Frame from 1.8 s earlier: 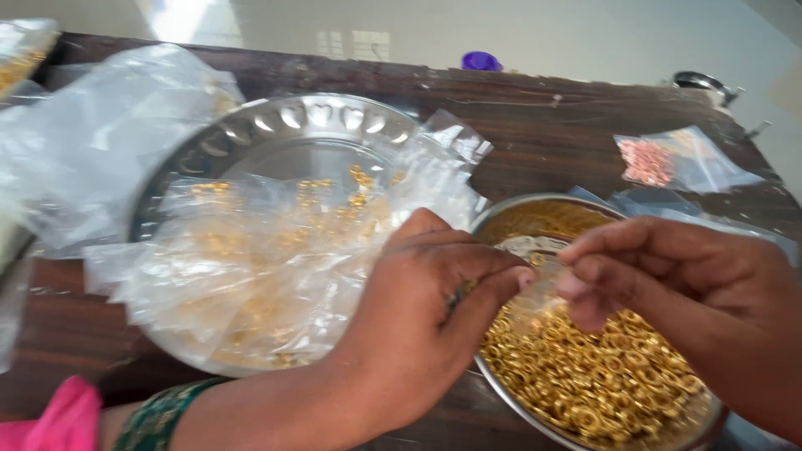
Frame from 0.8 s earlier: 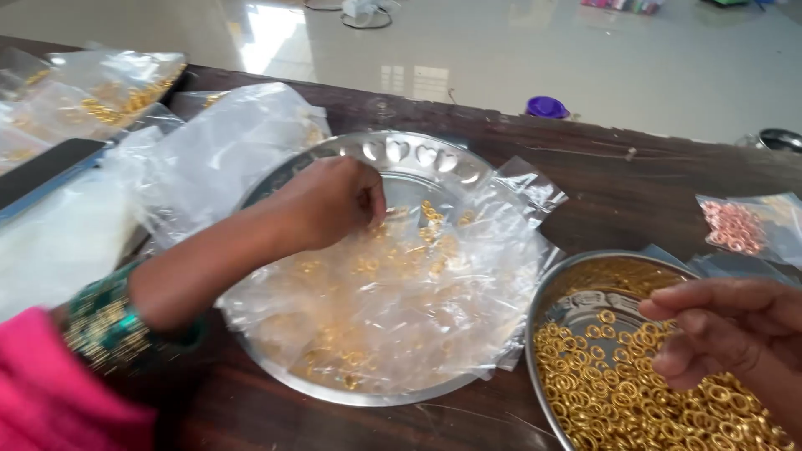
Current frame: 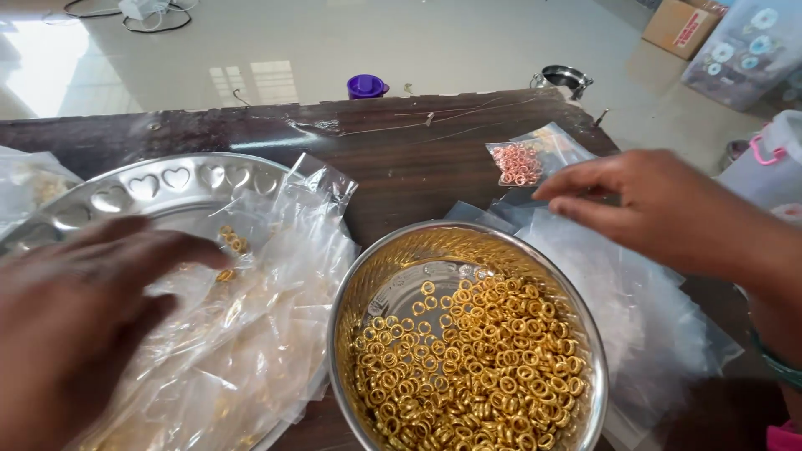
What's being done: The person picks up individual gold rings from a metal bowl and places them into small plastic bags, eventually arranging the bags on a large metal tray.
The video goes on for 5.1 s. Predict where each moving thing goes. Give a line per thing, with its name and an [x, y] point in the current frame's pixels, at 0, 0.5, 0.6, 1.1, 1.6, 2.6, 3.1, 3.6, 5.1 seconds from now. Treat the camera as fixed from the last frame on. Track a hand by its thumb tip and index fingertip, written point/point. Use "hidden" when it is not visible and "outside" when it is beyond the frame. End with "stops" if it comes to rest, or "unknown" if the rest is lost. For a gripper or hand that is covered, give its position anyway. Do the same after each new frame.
small clear plastic bag: [486, 222] [497, 220] [498, 219] [483, 239] [455, 342] [465, 348] [443, 331] [436, 345] [434, 327]
right hand: [549, 212]/[543, 197] [512, 233]/[510, 227] [523, 224]/[517, 222] [548, 251]/[525, 254] [492, 341]/[470, 310] [475, 379]/[458, 318] [509, 319]/[485, 302] [502, 343]/[463, 312] [484, 368]/[475, 352]

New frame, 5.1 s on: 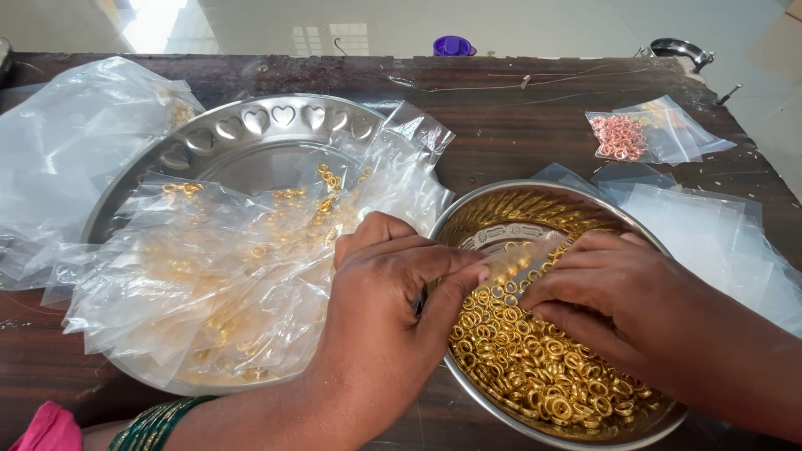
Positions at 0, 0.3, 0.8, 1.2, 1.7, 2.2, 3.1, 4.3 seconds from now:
small clear plastic bag: [516, 261] [514, 276] [525, 278] [515, 284] [509, 268] [524, 281] [240, 116] hidden
gold ring: hidden hidden [577, 236] [525, 274] hidden hidden hidden hidden
left hand: [473, 275]/[476, 267] [479, 290]/[479, 280] [486, 294]/[476, 283] [493, 304]/[487, 290] [497, 303]/[480, 268] [516, 310]/[505, 234] [214, 113]/[214, 112] [204, 180]/[236, 219]
right hand: [548, 322]/[538, 307] [534, 336]/[517, 298] [597, 264]/[598, 220] [554, 298]/[532, 256] [561, 287]/[550, 256] [560, 303]/[552, 277] [567, 273]/[561, 257] [649, 157]/[647, 140]

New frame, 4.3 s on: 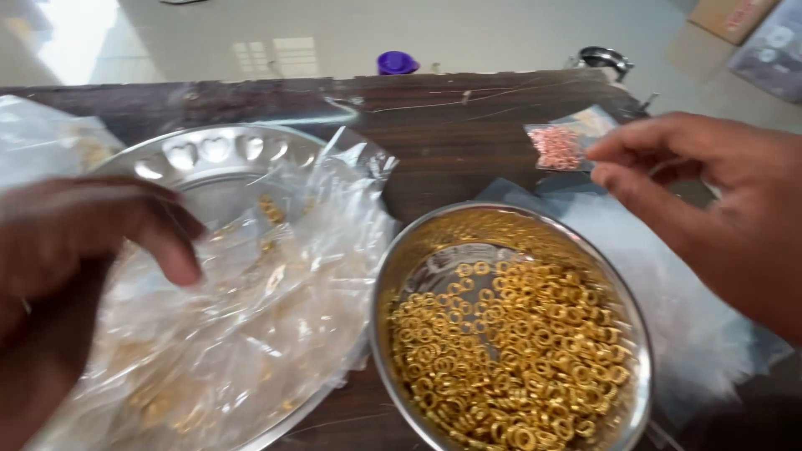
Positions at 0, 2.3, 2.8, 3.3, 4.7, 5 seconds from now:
small clear plastic bag: hidden [527, 215] [529, 218] [591, 165] [526, 284] [511, 279]

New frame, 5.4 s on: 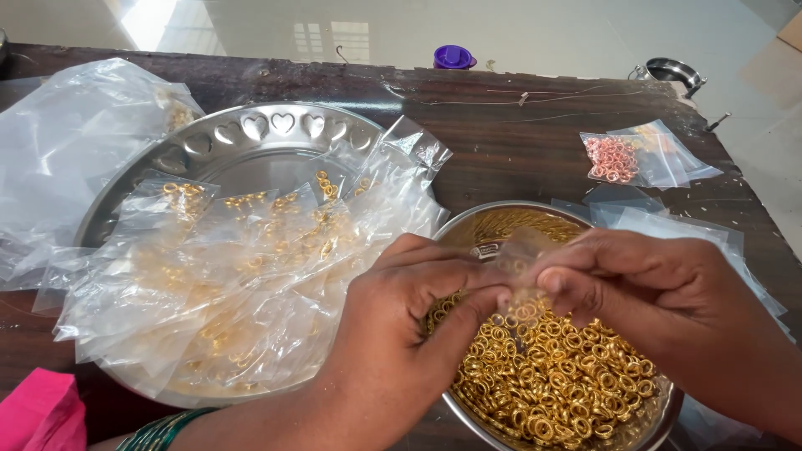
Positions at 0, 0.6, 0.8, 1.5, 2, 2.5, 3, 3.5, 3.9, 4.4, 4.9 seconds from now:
small clear plastic bag: [526, 266] [526, 253] [524, 283] [524, 256] [525, 287] [516, 273] [506, 270] [502, 277] [518, 279] [513, 276] [520, 283]
gold ring: hidden hidden hidden hidden hidden hidden [590, 266] [582, 291] [568, 295] [564, 282] [563, 296]
left hand: [508, 312]/[505, 278] [517, 327]/[496, 298] [498, 298]/[498, 290] [494, 307]/[469, 301] [504, 302]/[507, 289] [497, 297]/[473, 305] [473, 291]/[496, 270] [503, 313]/[478, 309] [493, 305]/[484, 300] [496, 287]/[509, 255] [489, 296]/[485, 285]
right hand: [566, 287]/[549, 277] [568, 286]/[554, 277] [537, 347]/[509, 291] [575, 296]/[553, 231] [552, 308]/[534, 286] [590, 291]/[577, 256] [622, 275]/[623, 235] [608, 297]/[607, 249] [594, 309]/[594, 253] [592, 294]/[591, 242] [595, 310]/[587, 248]

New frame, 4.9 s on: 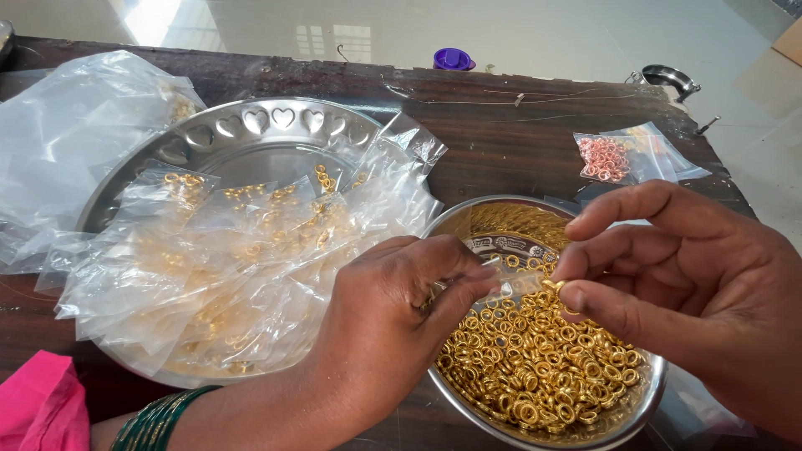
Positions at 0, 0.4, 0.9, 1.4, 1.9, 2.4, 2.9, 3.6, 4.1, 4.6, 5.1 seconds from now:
small clear plastic bag: [514, 279] [518, 280] [519, 290] [521, 297] [491, 239] [492, 263] [506, 277] [490, 252] [497, 276] [506, 301] [519, 320]
gold ring: [553, 287] [544, 270] [547, 287] [532, 272] hidden hidden hidden hidden hidden hidden hidden
pinch of gold rings: hidden hidden hidden hidden hidden hidden [541, 256] [495, 257] hidden hidden hidden
left hand: [482, 286]/[478, 275] [493, 299]/[487, 284] [501, 306]/[499, 274] [503, 313]/[506, 264] [478, 261]/[475, 213] [468, 266]/[466, 214] [487, 284]/[488, 226] [470, 257]/[470, 198] [475, 278]/[480, 206] [492, 314]/[503, 183] [498, 332]/[525, 208]
right hand: [583, 300]/[576, 241] [574, 279]/[574, 226] [579, 292]/[572, 229] [577, 290]/[575, 208] [550, 277]/[539, 232] [529, 311]/[515, 290] [559, 280]/[542, 251] [540, 298]/[526, 284] [547, 282]/[532, 246] [517, 323]/[503, 293] [515, 347]/[506, 315]

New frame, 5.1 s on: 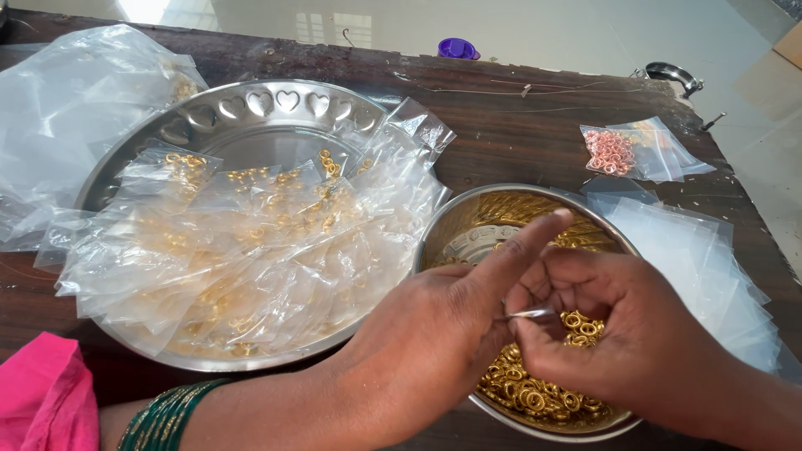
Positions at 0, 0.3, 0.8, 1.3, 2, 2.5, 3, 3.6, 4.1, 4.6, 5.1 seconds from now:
small clear plastic bag: [529, 316] [524, 311] [511, 291] [501, 255] [251, 125] [260, 221] [258, 197] stops
small clear plastic bag: hidden hidden hidden hidden hidden hidden hidden [452, 218] [452, 230] [468, 218] [508, 280]
left hand: [509, 326]/[542, 203] [515, 329]/[541, 203] [495, 273]/[495, 158] [511, 272]/[503, 174] [214, 115]/[220, 110] [238, 214]/[249, 215] [269, 196]/[277, 168] [448, 249]/[445, 219] [442, 266]/[443, 229] [464, 253]/[429, 199] [497, 276]/[486, 273]
right hand: [524, 342]/[516, 310] [550, 329]/[568, 300] [558, 269]/[547, 256] [565, 261]/[550, 247] [571, 261]/[565, 247] [585, 259]/[579, 249] [601, 237]/[594, 221] [483, 218]/[471, 186] [480, 216]/[468, 186] [523, 215]/[523, 202] [540, 300]/[508, 250]

